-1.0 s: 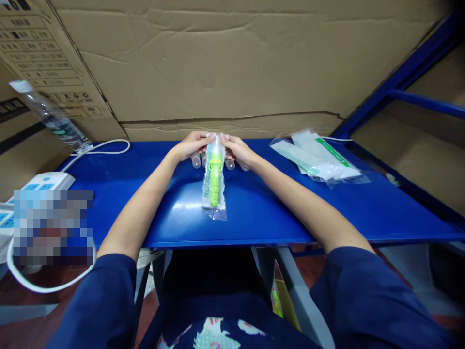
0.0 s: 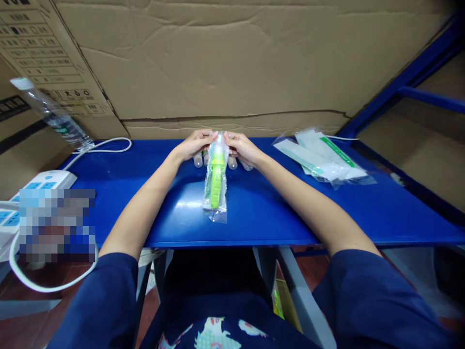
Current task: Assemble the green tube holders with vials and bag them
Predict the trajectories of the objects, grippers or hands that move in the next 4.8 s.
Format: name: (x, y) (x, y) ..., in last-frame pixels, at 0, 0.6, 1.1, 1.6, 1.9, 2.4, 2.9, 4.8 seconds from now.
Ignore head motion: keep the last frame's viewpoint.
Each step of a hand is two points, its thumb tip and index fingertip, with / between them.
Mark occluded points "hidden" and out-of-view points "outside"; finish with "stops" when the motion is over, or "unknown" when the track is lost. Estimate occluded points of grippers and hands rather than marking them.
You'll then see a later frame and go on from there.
green tube holder in a clear bag: (217, 176) (219, 175) (220, 172) (221, 172) (212, 172) (182, 130) (168, 144) (177, 150)
left hand: (221, 135)/(213, 143) (225, 130)/(216, 145) (222, 125)/(212, 145) (227, 132)/(222, 132) (208, 138)/(208, 132) (151, 133)/(151, 130) (146, 148)/(150, 146) (202, 149)/(197, 147)
right hand: (215, 135)/(223, 144) (216, 130)/(226, 143) (226, 125)/(229, 142) (229, 121)/(228, 140) (233, 109)/(231, 137) (240, 105)/(237, 132) (237, 104)/(237, 133) (294, 140)/(288, 133)

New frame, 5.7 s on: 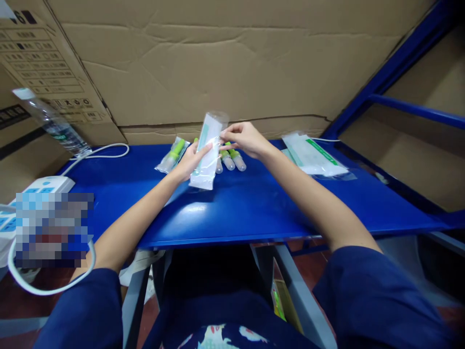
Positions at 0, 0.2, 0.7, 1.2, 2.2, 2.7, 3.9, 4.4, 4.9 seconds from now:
clear plastic bag with white and green insert: (208, 151) (200, 154) (199, 165) (197, 167) (198, 177) (199, 182) (208, 168) stops
green tube holder with clear vial: (236, 157) (236, 157) (239, 157) (254, 141) (236, 153) (233, 154) (217, 139) (217, 142) (214, 151)
left hand: (215, 142)/(213, 142) (210, 149)/(205, 142) (210, 154)/(204, 153) (207, 155)/(203, 154) unknown
right hand: (216, 132)/(225, 133) (227, 139)/(234, 143) (234, 160)/(240, 160) (260, 152)/(256, 142) (246, 162)/(245, 150) (239, 151)/(243, 143) (220, 120)/(224, 113) (222, 119)/(226, 113) (223, 116)/(222, 124)

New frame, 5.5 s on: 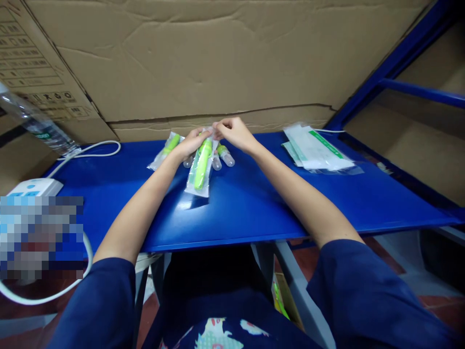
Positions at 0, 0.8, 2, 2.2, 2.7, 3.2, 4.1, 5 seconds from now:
clear plastic bag with white and green insert: (201, 165) (204, 164) (209, 165) (210, 165) (212, 166) (212, 163) (213, 160) (211, 158)
green tube holder with clear vial: (203, 159) (204, 160) (208, 161) (209, 161) (211, 162) (211, 159) stops
left hand: (214, 130)/(216, 133) (208, 128)/(208, 128) (204, 118)/(207, 127) (209, 129)/(206, 123) (209, 127)/(204, 127) unknown
right hand: (209, 125)/(213, 132) (205, 124)/(207, 131) (214, 133)/(217, 129) (213, 126)/(217, 128) (203, 130)/(214, 137) (205, 123)/(214, 132) (207, 113)/(220, 128) (210, 115)/(220, 129)

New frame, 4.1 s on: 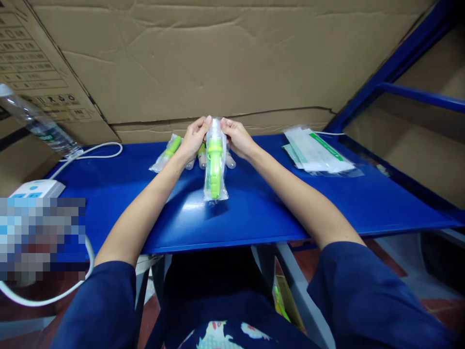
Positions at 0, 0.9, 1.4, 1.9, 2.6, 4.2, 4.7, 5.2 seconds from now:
clear plastic bag with white and green insert: (215, 162) (212, 160) (216, 162) (184, 145) (173, 162) (172, 166) stops
green tube holder with clear vial: (215, 158) (212, 157) (215, 159) (184, 142) (175, 159) (173, 164) stops
clear plastic bag with white and green insert: (319, 149) (319, 149) (319, 149) (319, 149) (319, 149) hidden (205, 137) (207, 140)
left hand: (213, 113)/(208, 132) (210, 112)/(211, 133) (221, 126)/(220, 140) (188, 115)/(188, 127) (181, 139)/(169, 134) (185, 130)/(181, 121) (210, 122)/(209, 133) (209, 124)/(205, 137)
right hand: (209, 116)/(222, 130) (212, 117)/(222, 131) (213, 110)/(221, 132) (216, 108)/(222, 134) (213, 121)/(223, 132) unknown

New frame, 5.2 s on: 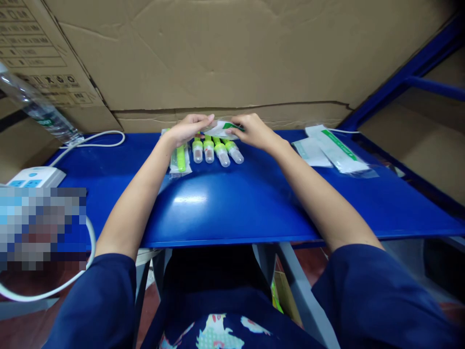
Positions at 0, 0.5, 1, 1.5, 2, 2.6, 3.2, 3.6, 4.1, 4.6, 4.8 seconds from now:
clear plastic bag with white and green insert: (224, 129) (221, 127) (222, 124) (238, 118) (190, 115) (173, 130) (174, 132) (176, 136) (180, 139) (183, 150) (184, 151)
green tube holder with clear vial: (198, 148) (198, 148) (198, 148) (198, 148) (198, 148) (200, 166) (214, 160) (243, 130) (259, 126) (231, 134) (228, 134)
left hand: (218, 115)/(213, 128) (204, 107)/(203, 114) (211, 108)/(210, 124) (225, 115)/(222, 112) (201, 121)/(195, 113) (190, 128)/(188, 108) (192, 128)/(191, 116) (194, 131)/(195, 122) (198, 136)/(201, 127) (206, 147)/(210, 138) (208, 147)/(212, 140)
right hand: (226, 132)/(227, 134) (227, 135)/(233, 139) (234, 123)/(230, 124) (233, 101)/(232, 122) (205, 149)/(197, 140) (197, 161)/(197, 151) (211, 163)/(210, 158) (238, 134)/(235, 129) (256, 131)/(251, 127) (231, 142)/(231, 131) (225, 140)/(229, 131)

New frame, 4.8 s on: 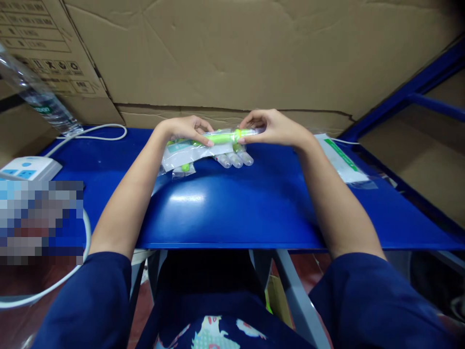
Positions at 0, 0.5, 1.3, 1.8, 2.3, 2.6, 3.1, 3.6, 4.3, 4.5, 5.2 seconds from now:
clear plastic bag with white and green insert: (196, 150) (197, 147) (199, 150) (202, 159) (222, 158) (224, 160) (224, 163) stops
green tube holder with clear vial: (235, 136) (227, 131) (204, 144) (204, 153) (221, 154) (223, 154) (223, 156) stops
left hand: (214, 148)/(217, 141) (213, 144)/(214, 136) (217, 144)/(221, 138) (219, 150)/(222, 142) (237, 144)/(230, 135) (233, 121)/(224, 128) (229, 122)/(226, 118) (226, 121)/(225, 121) (230, 124)/(223, 128) (229, 124)/(223, 128) (234, 117)/(227, 134)
right hand: (232, 142)/(235, 133) (241, 129)/(244, 126) (220, 128)/(222, 123) (221, 126)/(224, 129) (223, 119)/(226, 125) (223, 125)/(229, 125) (226, 127)/(232, 123) (225, 129)/(231, 126) (233, 122)/(236, 119) (231, 112)/(232, 124) (226, 124)/(235, 128)

